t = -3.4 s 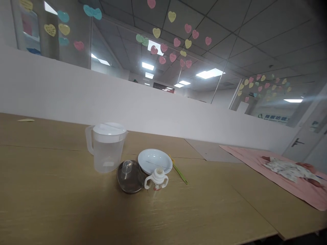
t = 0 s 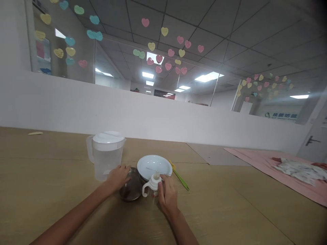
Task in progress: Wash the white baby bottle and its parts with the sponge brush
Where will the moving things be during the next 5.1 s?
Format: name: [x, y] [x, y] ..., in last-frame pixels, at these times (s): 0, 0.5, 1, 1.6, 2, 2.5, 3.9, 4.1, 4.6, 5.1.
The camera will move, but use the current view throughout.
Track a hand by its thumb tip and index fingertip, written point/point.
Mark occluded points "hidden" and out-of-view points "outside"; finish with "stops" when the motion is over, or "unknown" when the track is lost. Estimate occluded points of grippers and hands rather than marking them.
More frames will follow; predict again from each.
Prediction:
baby bottle with white handles: [154, 186] [153, 185] [156, 183] [153, 182] [153, 181] [153, 183] [160, 194] [158, 190] [154, 186] [154, 188]
clear bottle cap: [130, 174] [133, 171] [156, 177] [157, 175] [156, 174] [157, 176] [180, 172] [174, 166] [168, 168] hidden
white screw ring: [156, 180] [156, 179] [156, 179] [155, 178] [155, 178] [155, 179] [163, 190] [161, 186] [157, 181] [156, 182]
silicone nipple with straw: [157, 176] [157, 176] [157, 176] hidden hidden hidden [166, 185] [163, 181] [158, 174] [158, 176]
left hand: [128, 175]/[131, 168] [138, 171]/[137, 163] [155, 180]/[156, 168] [152, 183]/[152, 168] [152, 182]/[153, 170] [152, 186]/[152, 170] [159, 196]/[164, 182] [158, 193]/[161, 178] [156, 188]/[156, 172] [157, 188]/[156, 173]
right hand: [161, 183]/[158, 176] [159, 184]/[158, 176] [156, 186]/[163, 171] [157, 179]/[157, 168] [157, 179]/[158, 168] [155, 181]/[160, 168] [173, 176]/[184, 169] [169, 170]/[175, 162] [165, 173]/[166, 164] [162, 174]/[156, 172]

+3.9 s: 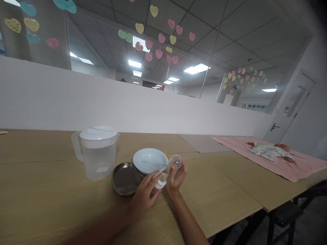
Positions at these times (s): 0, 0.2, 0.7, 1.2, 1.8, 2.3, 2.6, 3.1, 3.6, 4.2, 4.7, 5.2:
baby bottle with white handles: [159, 186] [157, 182] [153, 179] [152, 181] [153, 180] [154, 181] [155, 181] stops
clear bottle cap: [176, 163] [170, 158] [163, 161] hidden hidden hidden hidden hidden hidden hidden hidden hidden
white screw ring: [161, 182] [159, 178] [155, 174] [154, 175] [155, 175] [156, 175] [157, 175] [157, 175] [158, 173] [175, 160] [174, 161] [165, 161]
silicone nipple with straw: [164, 177] [161, 173] [155, 167] [155, 169] [156, 169] [157, 169] [158, 169] [158, 169] [159, 172] [175, 160] [174, 160] [163, 158]
left hand: [159, 189]/[163, 174] [157, 186]/[160, 171] [156, 181]/[154, 165] [156, 181]/[154, 167] [157, 182]/[155, 167] [156, 183]/[153, 166] [158, 183]/[151, 166] [158, 182]/[154, 168] [156, 182]/[152, 168] [158, 183]/[153, 168] stops
right hand: [172, 168]/[182, 160] [167, 162]/[171, 154] [162, 165]/[163, 157] [160, 167]/[154, 166] [162, 167]/[156, 169] [156, 175]/[154, 171] [166, 168]/[164, 159] [165, 171]/[166, 160] [156, 176]/[158, 166] [171, 159]/[180, 159] [172, 158]/[178, 161] [165, 159]/[166, 158]

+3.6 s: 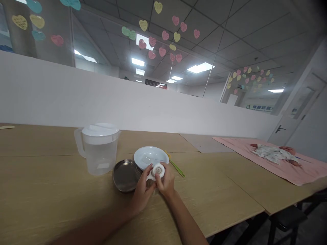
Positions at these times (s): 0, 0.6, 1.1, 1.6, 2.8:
white screw ring: [158, 171] [175, 159] [174, 160] [165, 160] [167, 163]
silicone nipple with straw: [159, 170] [176, 159] [175, 159] [164, 157] [151, 159]
right hand: [156, 174]/[159, 164] [172, 158]/[180, 158] [172, 157]/[178, 160] [165, 158]/[167, 157] [170, 158]/[169, 162]

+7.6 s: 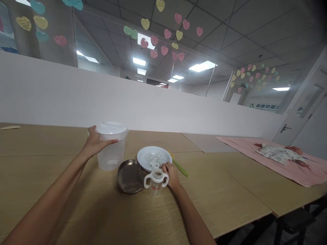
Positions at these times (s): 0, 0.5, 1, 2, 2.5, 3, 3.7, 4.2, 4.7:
clear pitcher with white lid: [111, 146] [112, 146] [112, 145] [112, 145] hidden hidden [124, 138] [123, 136] [121, 134]
right hand: [163, 165]/[162, 172] [163, 165]/[162, 172] [163, 165]/[162, 172] [163, 165]/[162, 172] [163, 164]/[161, 171] [164, 164]/[162, 169] [171, 162]/[170, 160] [172, 162]/[170, 160] [166, 166]/[163, 174]

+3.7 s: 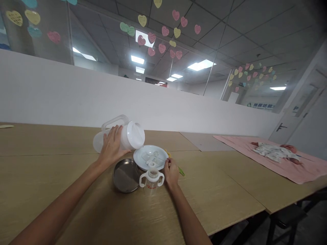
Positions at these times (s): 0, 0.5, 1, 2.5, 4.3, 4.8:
clear pitcher with white lid: [120, 137] [118, 135] [117, 133] [126, 146] [104, 144] [105, 143]
right hand: [168, 161]/[167, 159] [168, 161]/[166, 160] [161, 165]/[159, 174] [162, 165]/[161, 175] [161, 164]/[160, 174] [174, 158]/[169, 163]

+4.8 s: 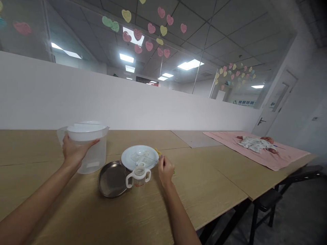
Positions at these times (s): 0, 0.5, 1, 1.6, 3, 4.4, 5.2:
silicone nipple with straw: hidden hidden hidden hidden [142, 145] [132, 139] [109, 174]
yellow sponge brush with green handle: [159, 153] [159, 153] [161, 160] [161, 159] [150, 156] [148, 160] [151, 158]
right hand: [163, 157]/[159, 163] [170, 160]/[167, 159] [164, 166]/[162, 165] [161, 167]/[159, 166] [157, 162]/[155, 160] [157, 164]/[157, 161] [159, 162]/[158, 161]

